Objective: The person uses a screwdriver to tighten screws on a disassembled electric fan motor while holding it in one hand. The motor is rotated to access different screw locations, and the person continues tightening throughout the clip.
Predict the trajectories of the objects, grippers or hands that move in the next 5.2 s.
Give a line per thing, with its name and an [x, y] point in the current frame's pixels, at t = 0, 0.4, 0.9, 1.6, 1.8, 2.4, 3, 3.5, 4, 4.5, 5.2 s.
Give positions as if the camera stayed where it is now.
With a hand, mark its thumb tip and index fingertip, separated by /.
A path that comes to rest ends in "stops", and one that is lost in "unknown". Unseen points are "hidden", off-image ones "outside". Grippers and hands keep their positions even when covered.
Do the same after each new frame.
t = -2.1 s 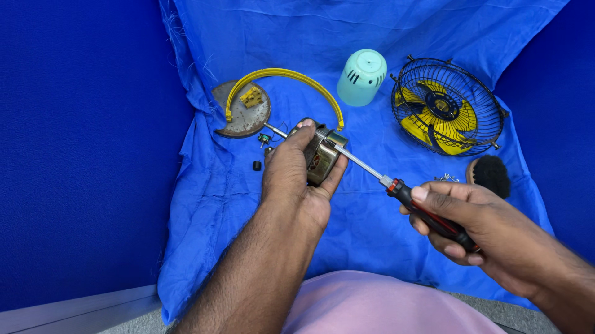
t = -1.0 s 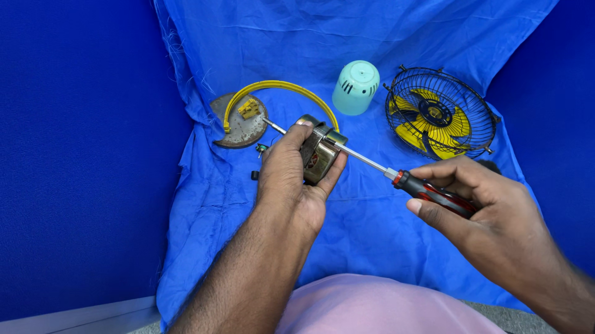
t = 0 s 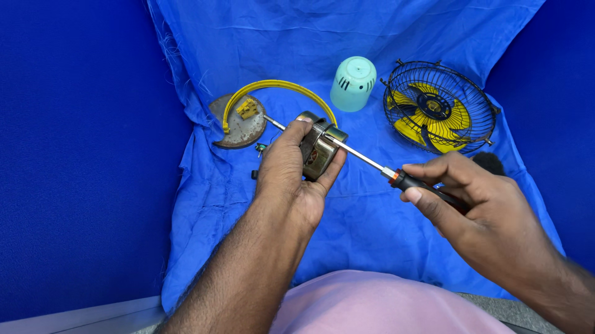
metal fan motor: [318, 148] [318, 143] [317, 150] [329, 186] [338, 198] [332, 199] [316, 205] stops
red and black screwdriver: [404, 181] [402, 187] [396, 185] [414, 190] [403, 188] [387, 200] stops
left hand: [305, 120]/[312, 124] [303, 117]/[310, 121] [303, 124]/[309, 128] [327, 160]/[330, 163] [349, 178]/[331, 181] [344, 180]/[317, 183] [389, 168]/[383, 175] [439, 195]/[434, 193] [447, 193]/[443, 189] [442, 184]/[440, 192] [397, 214]/[390, 207]
right hand: [411, 200]/[407, 179] [423, 176]/[403, 194] [401, 205]/[398, 181] [400, 203]/[394, 208] [390, 204]/[384, 204] [390, 221]/[389, 203] [441, 194]/[447, 189] [454, 207]/[456, 189] [451, 204]/[453, 187] [447, 185]/[446, 182] [402, 189]/[390, 195]

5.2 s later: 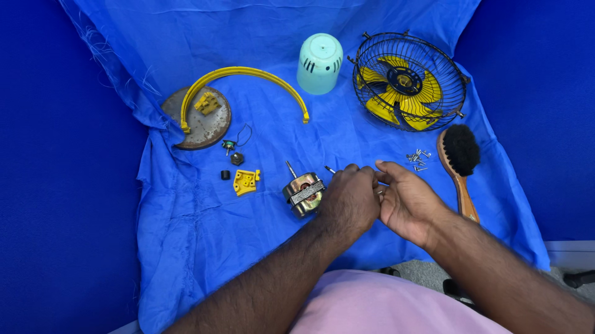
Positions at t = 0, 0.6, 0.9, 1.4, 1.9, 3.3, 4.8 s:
long silver screw: hidden [376, 145] [388, 149] [386, 160] [401, 165] [355, 190] [354, 175]
left hand: [377, 192]/[369, 185] [368, 144]/[375, 141] [382, 151]/[391, 144] [376, 145]/[375, 149] [399, 146]/[407, 150] [354, 193]/[355, 182] [345, 153]/[351, 158]
right hand: [378, 166]/[368, 174] [401, 153]/[381, 150] [410, 157]/[389, 162] [400, 168]/[391, 172] [410, 170]/[400, 174] [422, 176]/[422, 170] [380, 164]/[373, 166]

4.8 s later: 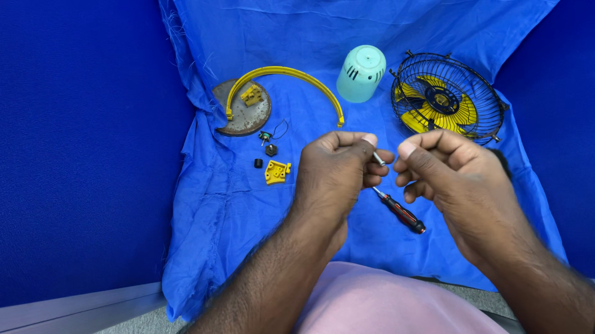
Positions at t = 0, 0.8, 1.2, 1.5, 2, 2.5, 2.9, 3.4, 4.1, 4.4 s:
metal fan motor: [311, 186] [311, 186] [311, 186] [334, 189] [332, 184] [347, 163] [368, 132] [367, 126] [367, 140] [362, 145]
long silver screw: [378, 159] [390, 158] [385, 178] [374, 189] hidden hidden hidden [424, 143] [393, 133] [385, 138]
left hand: [374, 135]/[378, 142] [335, 138]/[341, 130] [319, 148]/[325, 148] [325, 177]/[315, 187] [330, 179]/[319, 192] [326, 149]/[323, 174] [338, 96]/[374, 114] [324, 79]/[355, 84] [337, 91]/[361, 103] [339, 98]/[358, 111]
right hand: [406, 151]/[399, 154] [403, 165]/[399, 164] [392, 179]/[379, 173] [347, 196]/[358, 191] [318, 213]/[347, 198] [355, 165]/[351, 178] [374, 143]/[367, 150] [438, 132]/[410, 128] [410, 152]/[408, 136] [401, 159]/[400, 145]

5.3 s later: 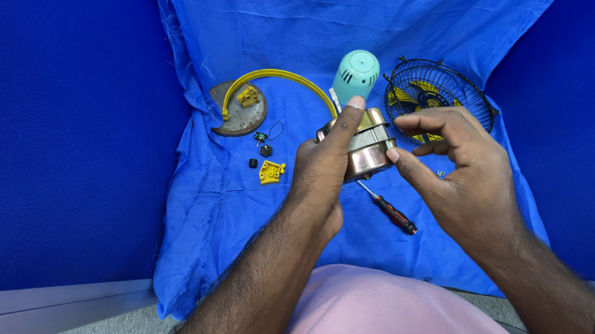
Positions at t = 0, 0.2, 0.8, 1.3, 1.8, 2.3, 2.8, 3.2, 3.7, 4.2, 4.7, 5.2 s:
metal fan motor: [360, 146] [363, 147] [370, 155] [381, 157] [378, 157] [372, 168] [388, 156] [396, 140] [398, 138] [405, 129] [412, 126] [410, 129]
long silver screw: [377, 138] [381, 140] [386, 136] [385, 144] [385, 151] [384, 158] [385, 152] [393, 131] [392, 130] [398, 130] [409, 124] [407, 127]
small metal nut: hidden hidden hidden hidden hidden hidden hidden hidden [390, 116] [398, 112] [406, 108] [404, 113]
left hand: [357, 106]/[366, 126] [361, 110]/[368, 129] [357, 115]/[372, 136] [336, 171]/[348, 164] [300, 144]/[306, 140] [344, 123]/[358, 119] [365, 119]/[363, 114] [378, 119]/[378, 113] [380, 121]/[381, 113] [397, 107]/[384, 112] [399, 105]/[383, 96] [390, 109]/[378, 96]
right hand: [396, 154]/[403, 122] [394, 149]/[407, 111] [402, 136]/[370, 122] [418, 144]/[388, 142] [410, 146]/[387, 133] [392, 167]/[392, 135] [395, 167]/[404, 130] [403, 157]/[416, 114] [403, 154]/[420, 110] [407, 153]/[439, 97] [416, 148]/[452, 91] [416, 152]/[449, 96]

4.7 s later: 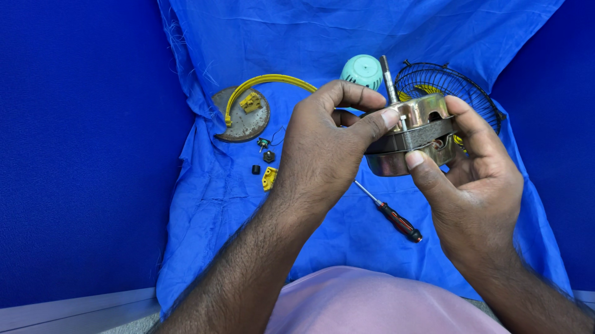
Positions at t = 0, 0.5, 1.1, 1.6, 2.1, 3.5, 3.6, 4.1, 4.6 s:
metal fan motor: [409, 135] [408, 139] [386, 151] [381, 153] [374, 154] [329, 151] [324, 145] [309, 140] [308, 150]
red and black screwdriver: [385, 210] [385, 210] [385, 210] [385, 210] [385, 210] [389, 172] [398, 151] [404, 174] [404, 178]
long silver screw: [406, 133] [405, 136] [375, 152] [385, 143] [384, 140] [332, 138] [326, 133] [310, 122] [309, 133]
left hand: [396, 115]/[380, 105] [388, 119]/[375, 106] [356, 119]/[383, 129] [362, 124]/[388, 125] [362, 122]/[372, 128] [319, 117]/[324, 127] [312, 111]/[316, 121] [294, 100]/[299, 113] [294, 111]/[300, 122]
right hand: [413, 157]/[448, 101] [413, 161]/[446, 105] [392, 168]/[404, 114] [402, 149]/[398, 115] [413, 145]/[402, 119] [399, 184]/[397, 188] [417, 171]/[410, 174] [413, 204]/[420, 185] [414, 209]/[424, 182]

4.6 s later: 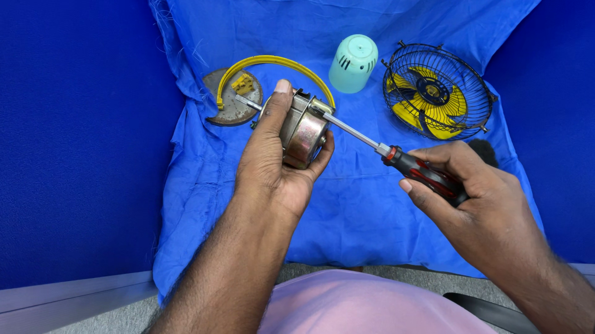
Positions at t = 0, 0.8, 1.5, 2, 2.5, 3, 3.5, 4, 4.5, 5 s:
metal fan motor: [298, 130] [308, 132] [305, 141] [305, 143] [301, 143] [303, 144] [300, 142] stops
red and black screwdriver: [399, 159] [406, 175] [397, 172] [402, 163] [400, 165] [397, 179] [396, 179] [392, 167] [395, 164] [400, 161]
long silver screw: [299, 111] [314, 114] [305, 122] [305, 124] [304, 123] [307, 125] [304, 123] stops
left hand: [283, 87]/[290, 100] [301, 88]/[304, 103] [293, 100]/[295, 113] [291, 103]/[295, 116] [291, 104]/[294, 118] [295, 103]/[297, 118] [291, 103]/[296, 116] [285, 102]/[288, 115] [285, 101]/[290, 116] [287, 99]/[292, 111]
right hand: [408, 189]/[419, 162] [433, 169]/[412, 200] [399, 191]/[406, 183] [405, 189]/[420, 166] [403, 191]/[414, 171] [421, 173]/[400, 204] [417, 168]/[395, 207] [395, 190]/[404, 166] [395, 189]/[405, 160] [402, 184]/[410, 157]

